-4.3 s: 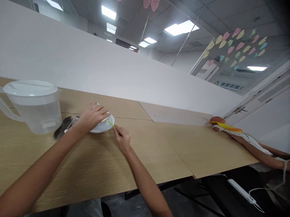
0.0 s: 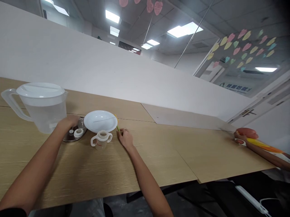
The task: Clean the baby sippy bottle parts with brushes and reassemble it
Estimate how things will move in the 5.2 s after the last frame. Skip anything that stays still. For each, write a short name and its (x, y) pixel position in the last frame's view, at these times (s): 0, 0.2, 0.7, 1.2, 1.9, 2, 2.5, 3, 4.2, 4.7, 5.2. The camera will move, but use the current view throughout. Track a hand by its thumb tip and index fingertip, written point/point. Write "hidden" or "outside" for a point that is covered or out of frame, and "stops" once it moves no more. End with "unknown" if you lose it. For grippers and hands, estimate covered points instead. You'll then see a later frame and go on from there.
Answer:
thin wire straw brush: (103, 119) (103, 119) (103, 119) (106, 118) (114, 103) (114, 104) (103, 119) (94, 123) hidden hidden hidden
clear silicone nipple with weighted straw: hidden (74, 124) (75, 122) (84, 109) (89, 119) (90, 121) (91, 124) (92, 127) hidden hidden hidden
right hand: (119, 131)/(120, 131) (119, 130)/(120, 130) (122, 122)/(120, 123) (115, 115)/(116, 118) (134, 95)/(130, 98) (137, 93)/(132, 97) (117, 106)/(109, 115) (104, 118)/(99, 124) (79, 124)/(86, 130) (75, 128)/(82, 131) (76, 127)/(83, 129)

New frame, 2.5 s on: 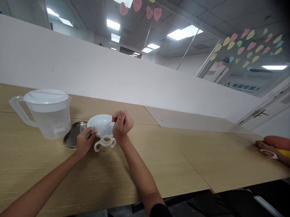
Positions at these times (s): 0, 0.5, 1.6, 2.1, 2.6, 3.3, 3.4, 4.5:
thin wire straw brush: (107, 125) (98, 128) hidden hidden hidden hidden hidden hidden
left hand: (96, 131)/(96, 129) (96, 133)/(96, 132) (94, 134)/(94, 136) unknown
right hand: (121, 111)/(113, 120) (108, 124)/(103, 130) (83, 129)/(89, 135) (79, 134)/(85, 136) (80, 132)/(86, 134) (93, 129)/(95, 131) (94, 129)/(95, 130) (91, 127)/(95, 128)

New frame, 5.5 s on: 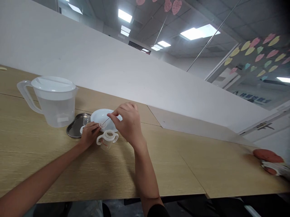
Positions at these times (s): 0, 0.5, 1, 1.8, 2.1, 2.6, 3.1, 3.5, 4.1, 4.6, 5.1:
thin wire straw brush: (106, 121) (125, 107) (115, 117) (114, 117) (117, 117) (113, 117) (111, 118) (109, 119) (104, 121) stops
clear silicone nipple with weighted straw: (100, 126) (102, 125) (102, 125) (102, 125) (102, 125) (102, 124) (101, 123) (106, 120) (111, 127) (106, 116) (114, 103)
left hand: (100, 127)/(101, 127) (101, 127)/(102, 126) (101, 127)/(102, 127) (101, 127)/(102, 127) (101, 127)/(102, 127) (101, 127)/(102, 127) (100, 127)/(102, 127) (100, 126)/(102, 121) (108, 137)/(109, 127) (110, 139)/(109, 127) (110, 140)/(109, 129)
right hand: (109, 111)/(114, 119) (135, 101)/(135, 105) (123, 116)/(124, 120) (123, 118)/(121, 117) (129, 118)/(126, 117) (124, 116)/(121, 116) (102, 128)/(99, 126) (108, 125)/(106, 124) (110, 125)/(110, 124) (107, 119)/(106, 120) (115, 105)/(115, 107)

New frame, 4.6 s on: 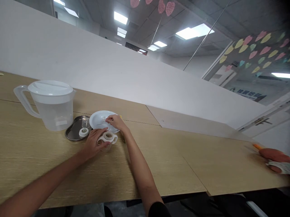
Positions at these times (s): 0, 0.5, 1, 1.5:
clear silicone nipple with weighted straw: (105, 118) (112, 104) (104, 118) (109, 132)
right hand: (106, 121)/(105, 122) (113, 107)/(113, 108) (106, 123)/(106, 124) (112, 136)/(109, 133)

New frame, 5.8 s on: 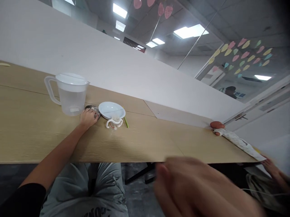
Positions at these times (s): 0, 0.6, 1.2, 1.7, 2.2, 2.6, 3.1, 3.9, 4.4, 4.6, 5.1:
clear silicone nipple with weighted straw: (116, 119) (118, 119) (112, 117) (106, 116) (108, 117) (110, 116) (109, 116) (123, 111) (116, 112) (115, 113) (115, 116)
white screw collar ring: (96, 115) (96, 116) (105, 117) (108, 118) (111, 118) (112, 118) (111, 118) (123, 115) (118, 116) (116, 117) (116, 119)
left hand: (98, 116)/(96, 115) (96, 112)/(95, 114) (107, 118)/(106, 117) (105, 113)/(104, 112) (107, 115)/(107, 114) (108, 117)/(108, 115) (106, 114)/(106, 113) (108, 113)/(108, 105) (115, 124)/(112, 112) (115, 124)/(112, 112) (115, 124)/(111, 115)
right hand: (162, 170)/(179, 210) (126, 112)/(120, 118) (102, 122)/(104, 114) (103, 122)/(106, 114) (104, 121)/(108, 113) (106, 119)/(110, 113) (104, 120)/(109, 112) (121, 114)/(124, 108) (116, 115)/(117, 113) (118, 115)/(118, 113) (118, 117)/(119, 115)

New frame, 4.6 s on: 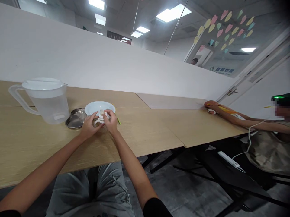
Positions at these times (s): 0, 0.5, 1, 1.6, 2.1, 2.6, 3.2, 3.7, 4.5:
clear dome cap: (79, 115) (79, 115) (79, 115) (79, 115) (79, 115) (79, 115) (79, 115) (82, 115) (81, 106)
left hand: (103, 124)/(99, 112) (103, 124)/(98, 116) (102, 123)/(98, 115) (102, 123)/(101, 114) (101, 124)/(98, 112) (102, 125)/(98, 113) (102, 124)/(99, 113) (83, 116)/(83, 109) (84, 112)/(80, 104)
right hand: (104, 114)/(104, 112) (104, 116)/(106, 114) (102, 120)/(102, 119) (105, 116)/(107, 110) (98, 117)/(105, 110) (98, 117)/(105, 109) (100, 117)/(104, 110) (98, 118)/(103, 110) (98, 120)/(105, 109)

